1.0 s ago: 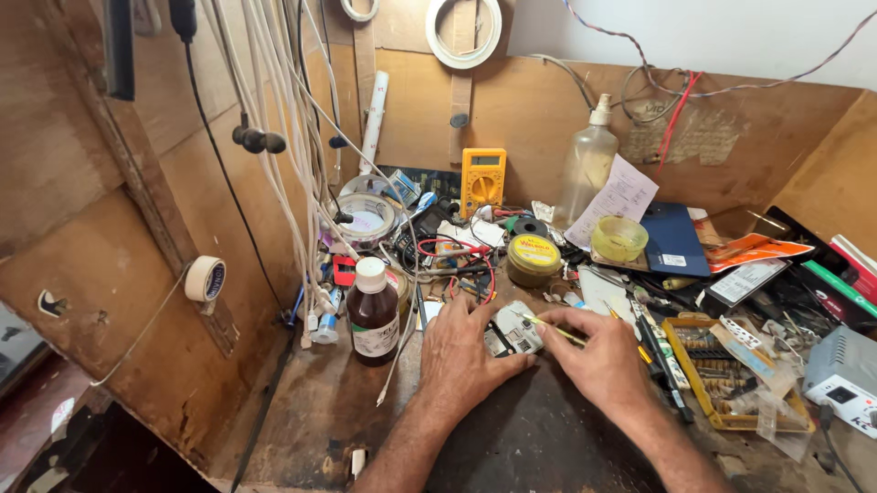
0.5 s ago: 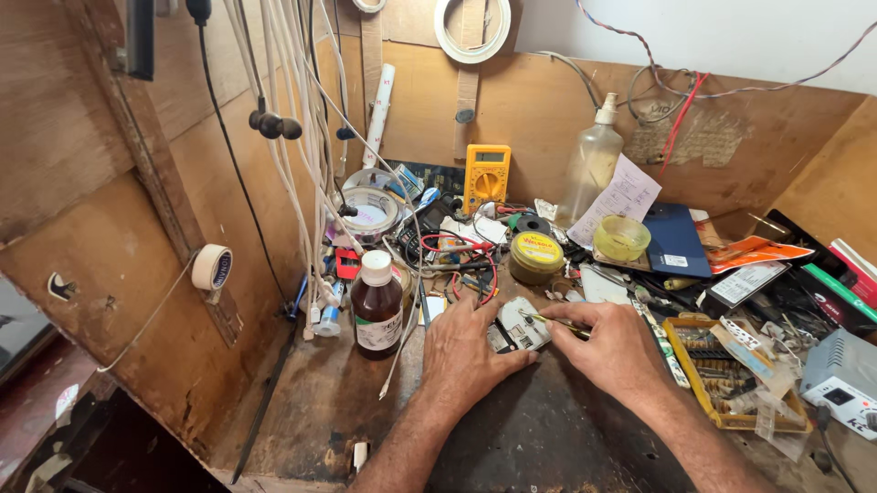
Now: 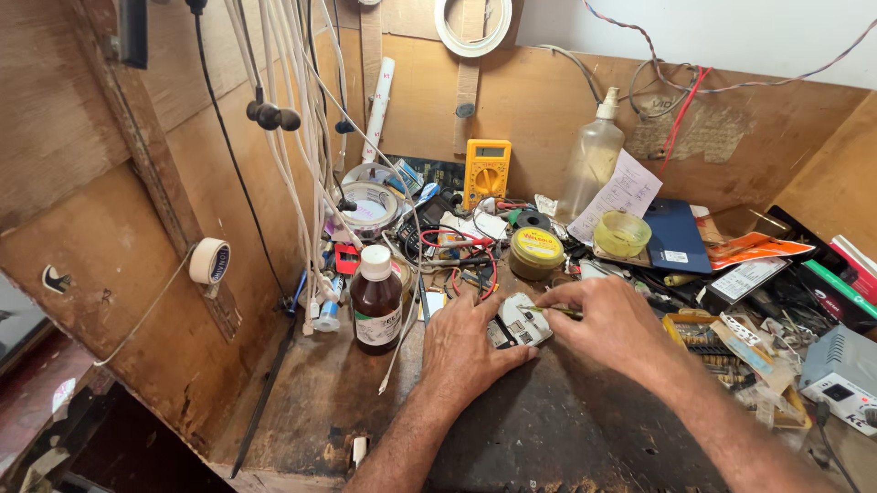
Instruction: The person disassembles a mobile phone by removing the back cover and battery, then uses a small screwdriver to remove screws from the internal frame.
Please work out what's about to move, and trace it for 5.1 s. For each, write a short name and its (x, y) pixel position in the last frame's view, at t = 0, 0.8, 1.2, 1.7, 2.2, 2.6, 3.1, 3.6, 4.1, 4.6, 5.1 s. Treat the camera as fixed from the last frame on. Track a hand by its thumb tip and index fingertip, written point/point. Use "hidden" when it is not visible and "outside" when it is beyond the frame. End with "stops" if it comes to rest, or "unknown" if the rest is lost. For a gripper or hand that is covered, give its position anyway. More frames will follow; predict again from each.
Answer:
white mobile phone: (517, 326) (517, 327) (512, 330) (513, 328) (508, 310) (503, 307) (522, 308) (536, 331) stops
small yellow-green screwdriver: (559, 311) (554, 330) (552, 339) (560, 333) (577, 327) (564, 319) (566, 321) (571, 329) (577, 337) (582, 345) (582, 345)
left hand: (533, 358)/(503, 295) (533, 358)/(504, 301) (532, 354)/(506, 300) (532, 354)/(508, 295) (530, 337)/(487, 278) (525, 294)/(515, 284) (489, 278)/(528, 279) (512, 303)/(522, 276) stops
right hand: (552, 318)/(544, 303) (538, 312)/(539, 303) (538, 333)/(540, 318) (542, 322)/(545, 310) (568, 319)/(575, 312) (564, 327)/(580, 321) (580, 301)/(583, 298) (531, 288)/(525, 282) (528, 288)/(523, 280) (525, 279)/(523, 280) (526, 284)/(519, 294)

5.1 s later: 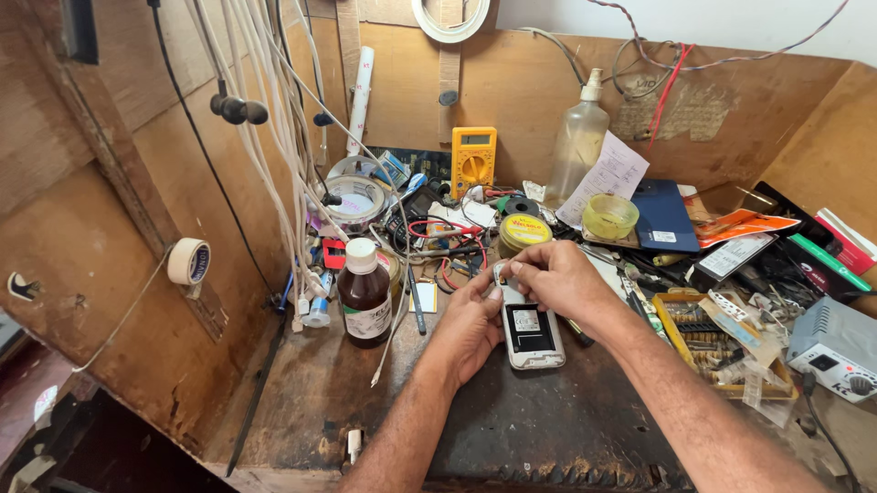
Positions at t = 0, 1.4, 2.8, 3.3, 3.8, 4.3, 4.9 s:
white mobile phone: (528, 319) (520, 280) (514, 299) (513, 303) (517, 307) (517, 307) (513, 299)
left hand: (502, 289)/(512, 261) (500, 280)/(497, 257) (491, 286)/(494, 263) (492, 288)/(494, 262) (496, 291)/(501, 266) (496, 292)/(499, 266) (488, 291)/(485, 258)
right hand: (515, 269)/(508, 279) (566, 287)/(530, 290) (544, 309)/(540, 300) (544, 306)/(538, 298) (548, 288)/(547, 264) (547, 280)/(544, 260) (607, 273)/(599, 259)

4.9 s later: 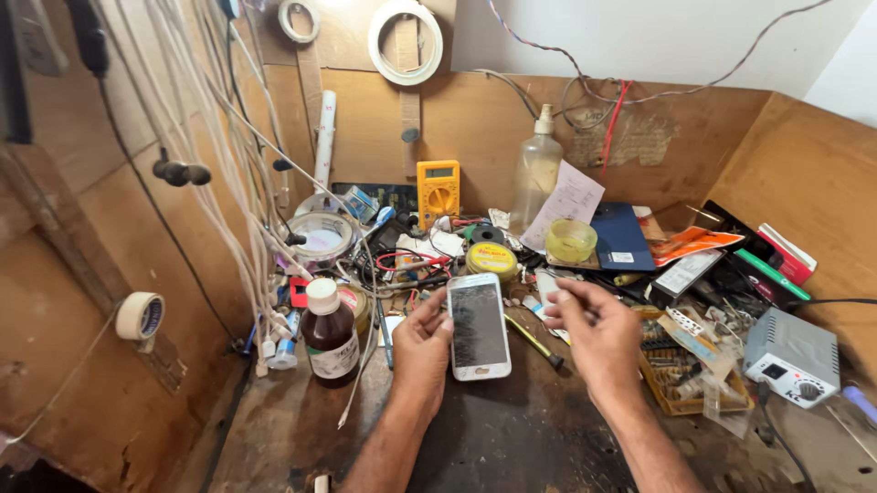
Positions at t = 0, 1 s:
white mobile phone: (478, 326) (484, 346)
right hand: (563, 296)/(556, 282) (548, 320)/(549, 311)

